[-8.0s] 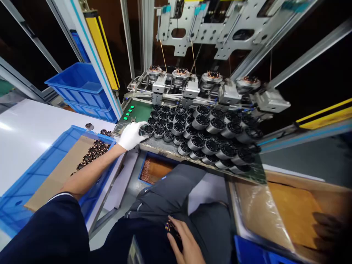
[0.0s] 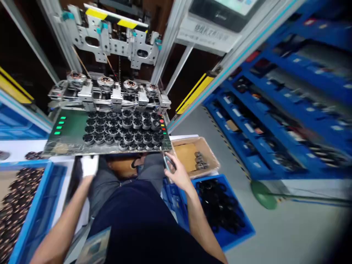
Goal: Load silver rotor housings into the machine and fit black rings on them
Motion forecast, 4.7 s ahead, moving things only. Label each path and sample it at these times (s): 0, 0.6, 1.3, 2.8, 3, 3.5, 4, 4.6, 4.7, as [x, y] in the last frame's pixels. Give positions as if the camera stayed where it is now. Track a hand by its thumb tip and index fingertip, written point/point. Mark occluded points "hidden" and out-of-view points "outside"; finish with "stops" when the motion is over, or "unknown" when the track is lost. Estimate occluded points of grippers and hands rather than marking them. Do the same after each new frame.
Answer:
blue-handled cutting pliers: [166, 161] [94, 166] [70, 141] stops
copper-wound rotor housing: [77, 76] [77, 76] [77, 76] [73, 67] [79, 112] [79, 119] hidden hidden hidden
copper-wound rotor housing: [106, 81] [106, 81] [106, 81] hidden [83, 108] [80, 116] hidden hidden hidden
copper-wound rotor housing: [130, 84] [130, 84] [130, 84] [130, 84] [130, 84] [130, 84] [130, 84] [137, 82] [137, 81]
left hand: [114, 156]/[109, 152] [92, 176]/[90, 177] [65, 126]/[62, 122] [78, 82]/[69, 77] [77, 118]/[70, 114] [81, 122]/[75, 118] [113, 84]/[112, 78] [141, 86]/[138, 83] [141, 86]/[138, 83]
right hand: [163, 168]/[164, 154] [109, 191]/[99, 175] [141, 152]/[134, 146] unknown

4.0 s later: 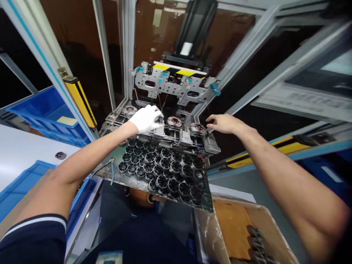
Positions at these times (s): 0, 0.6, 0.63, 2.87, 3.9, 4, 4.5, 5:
copper-wound rotor housing: [174, 121] [181, 120] [181, 119] [113, 147] [112, 144] stops
copper-wound rotor housing: [198, 128] [198, 128] [200, 126] [147, 138] [121, 147] stops
silver rotor housing with black insert: hidden hidden hidden hidden hidden [155, 156] [151, 148] [137, 118]
silver rotor housing with black insert: hidden hidden hidden hidden hidden [185, 171] [177, 157] [161, 127]
left hand: [160, 125]/[160, 118] [185, 126]/[182, 121] [185, 125]/[182, 121] [116, 153]/[112, 149] [145, 170]/[145, 156] [160, 176]/[160, 163] [153, 155]/[152, 148] [142, 123]/[139, 113]
right hand: [205, 126]/[206, 124] [205, 131]/[207, 128] [205, 131]/[207, 128] [148, 145]/[152, 146] [182, 161]/[182, 162] [178, 169]/[179, 165] [176, 164]/[176, 157] [154, 128]/[159, 122]

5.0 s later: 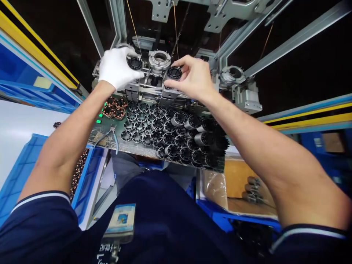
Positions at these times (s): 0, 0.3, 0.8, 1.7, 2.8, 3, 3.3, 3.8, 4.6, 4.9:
silver rotor housing with black insert: [134, 64] [131, 58] [133, 65] [144, 93] [181, 158] [183, 153] [165, 107] [122, 33] [123, 42] [124, 42]
silver rotor housing with black insert: [174, 74] [177, 69] [186, 64] [186, 89] [241, 169] [238, 159] [221, 115] [165, 41] [162, 49] [161, 53]
right hand: [163, 79]/[172, 66] [163, 84]/[174, 66] [170, 80]/[182, 50] [173, 114]/[189, 71] [209, 200]/[268, 139] [207, 189]/[244, 136] [211, 139]/[224, 99] [160, 56]/[163, 32] [154, 57]/[166, 42] [153, 58]/[165, 45]

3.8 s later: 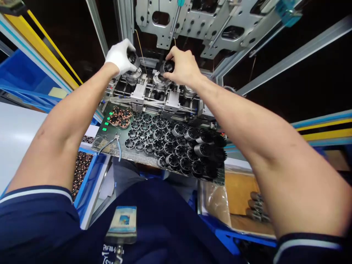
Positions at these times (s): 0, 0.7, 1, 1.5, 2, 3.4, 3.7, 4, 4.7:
silver rotor housing with black insert: [132, 58] [132, 65] [133, 64] [136, 72] [131, 67] stops
silver rotor housing with black insert: [168, 67] [164, 72] [163, 74] [161, 78] [163, 74] stops
silver rotor housing with black insert: hidden hidden hidden hidden hidden [179, 88] [187, 81] [183, 72] [226, 126]
silver rotor housing with black insert: hidden hidden hidden hidden hidden [223, 99] [238, 97] [235, 90] [265, 127]
left hand: [142, 62]/[132, 52] [128, 75]/[130, 57] [130, 77]/[133, 60] [141, 88]/[140, 69] [171, 110]/[174, 83] [183, 101]/[179, 85] [191, 93]/[197, 63] [188, 89]/[186, 60] [227, 156]/[218, 108]
right hand: [163, 78]/[166, 60] [158, 78]/[169, 67] [157, 78]/[168, 69] [157, 93]/[159, 73] [208, 109]/[202, 99] [209, 105]/[219, 94] [225, 103]/[236, 80] [220, 99]/[229, 82] [254, 144]/[266, 112]

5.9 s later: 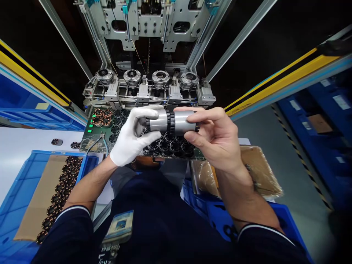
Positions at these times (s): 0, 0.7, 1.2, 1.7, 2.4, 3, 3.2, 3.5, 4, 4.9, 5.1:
silver rotor housing with black insert: [158, 121] [161, 103] [161, 66] [165, 68] [165, 77] [160, 76] stops
silver rotor housing with black insert: [184, 122] [189, 102] [202, 66] [196, 72] [190, 78] stops
left hand: [164, 140]/[157, 118] [167, 114]/[163, 99] [166, 76]/[163, 60] [184, 50]/[171, 55] [163, 91]/[164, 67] [104, 90]/[104, 70] [113, 80]/[113, 63] [131, 87]/[130, 72] [94, 146]/[93, 144] [131, 180]/[131, 170] [137, 183]/[139, 176]
right hand: [181, 137]/[189, 121] [186, 114]/[190, 93] [195, 75]/[199, 60] [194, 67]/[198, 68] [185, 93]/[192, 73] [184, 94]/[189, 72] [171, 83]/[172, 70] [157, 85]/[158, 73] [201, 101]/[209, 88] [194, 142]/[199, 138] [201, 147]/[204, 140]

